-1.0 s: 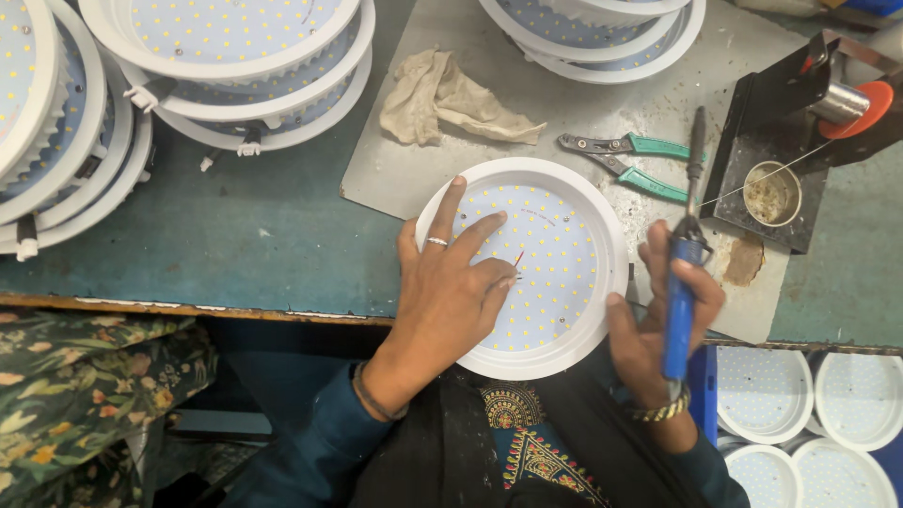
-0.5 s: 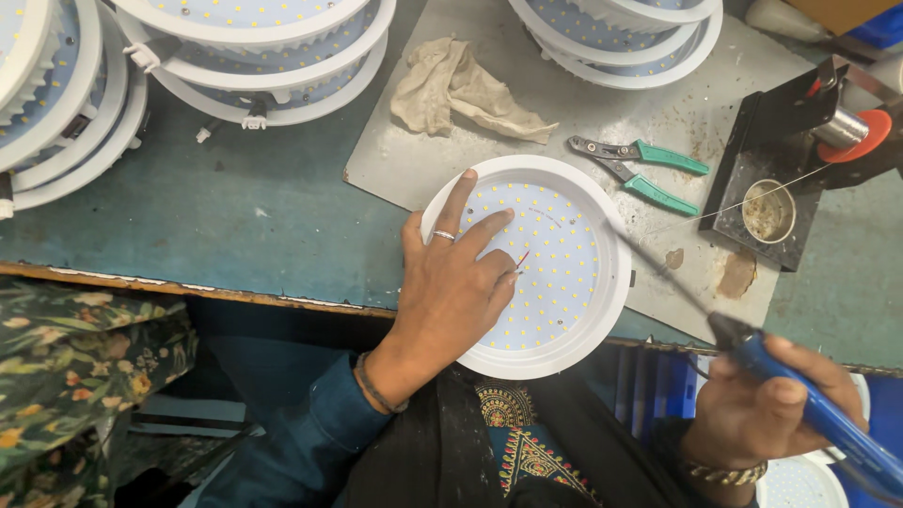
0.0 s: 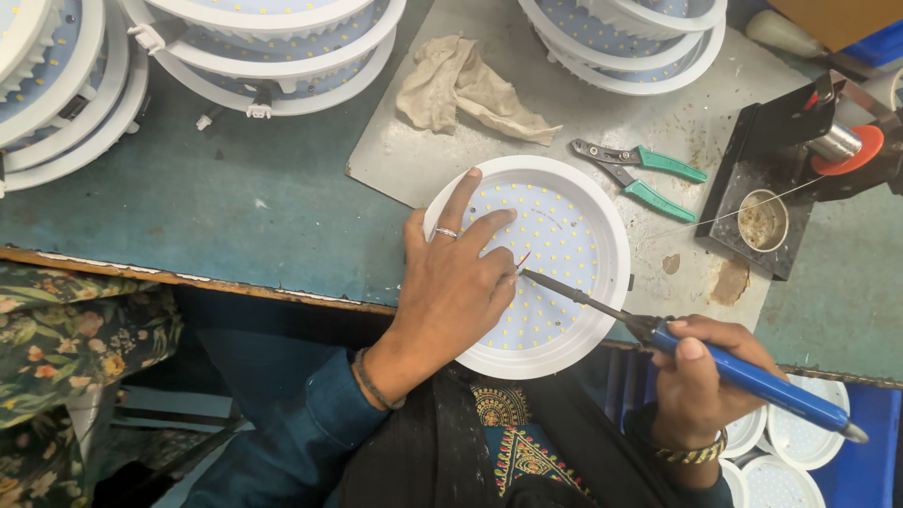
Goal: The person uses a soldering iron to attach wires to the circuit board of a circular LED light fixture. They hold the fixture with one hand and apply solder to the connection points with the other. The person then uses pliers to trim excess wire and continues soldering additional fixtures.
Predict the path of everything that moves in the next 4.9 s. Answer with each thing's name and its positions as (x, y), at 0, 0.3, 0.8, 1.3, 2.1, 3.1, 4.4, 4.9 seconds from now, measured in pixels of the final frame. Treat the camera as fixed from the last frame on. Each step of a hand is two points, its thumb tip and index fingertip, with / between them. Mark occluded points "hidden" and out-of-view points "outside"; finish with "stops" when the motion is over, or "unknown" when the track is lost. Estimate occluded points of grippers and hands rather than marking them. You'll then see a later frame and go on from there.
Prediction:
blue-handled soldering iron: (674, 340) (673, 341) (680, 347) (682, 353) (697, 351) (737, 338) (654, 274) (657, 272)
left hand: (510, 278)/(503, 273) (510, 277)/(501, 271) (509, 278)/(503, 271) (515, 278)/(508, 270) (512, 277)/(508, 270) (453, 358)/(443, 309) (527, 258)/(522, 224) (525, 270)/(527, 234)
right hand: (692, 341)/(684, 332) (683, 341)/(678, 331) (695, 349)/(690, 337) (695, 356)/(684, 345) (716, 356)/(709, 345) (776, 356)/(768, 336) (592, 317)/(634, 292) (598, 312)/(645, 284)

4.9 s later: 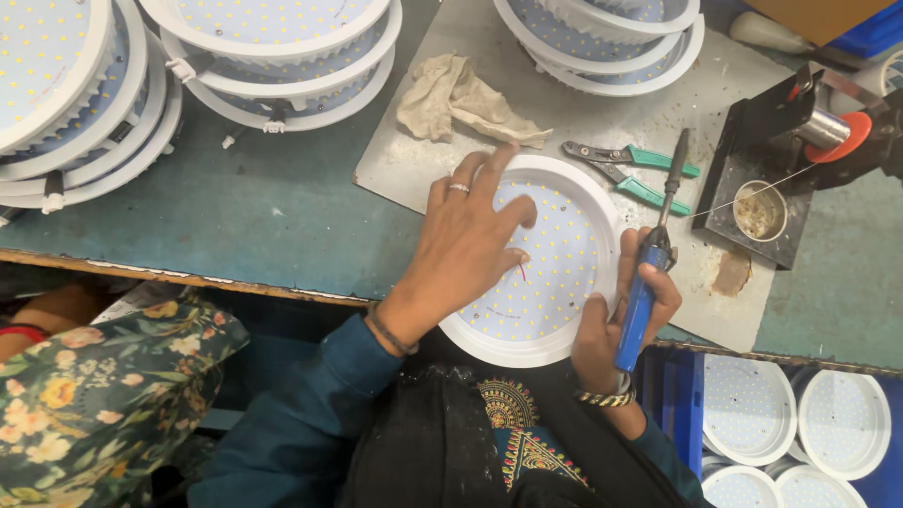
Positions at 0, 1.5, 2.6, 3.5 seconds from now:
blue-handled soldering iron: (653, 258) (803, 304) (808, 287) (762, 321)
round white LED light fixture: (522, 261) (532, 264) (536, 265) (546, 262)
left hand: (527, 261)/(526, 226) (535, 273)/(531, 265) (538, 268)/(531, 263) (537, 261)/(528, 257)
right hand: (600, 300)/(641, 269) (827, 300)/(807, 290) (848, 284)/(829, 277) (803, 325)/(774, 313)

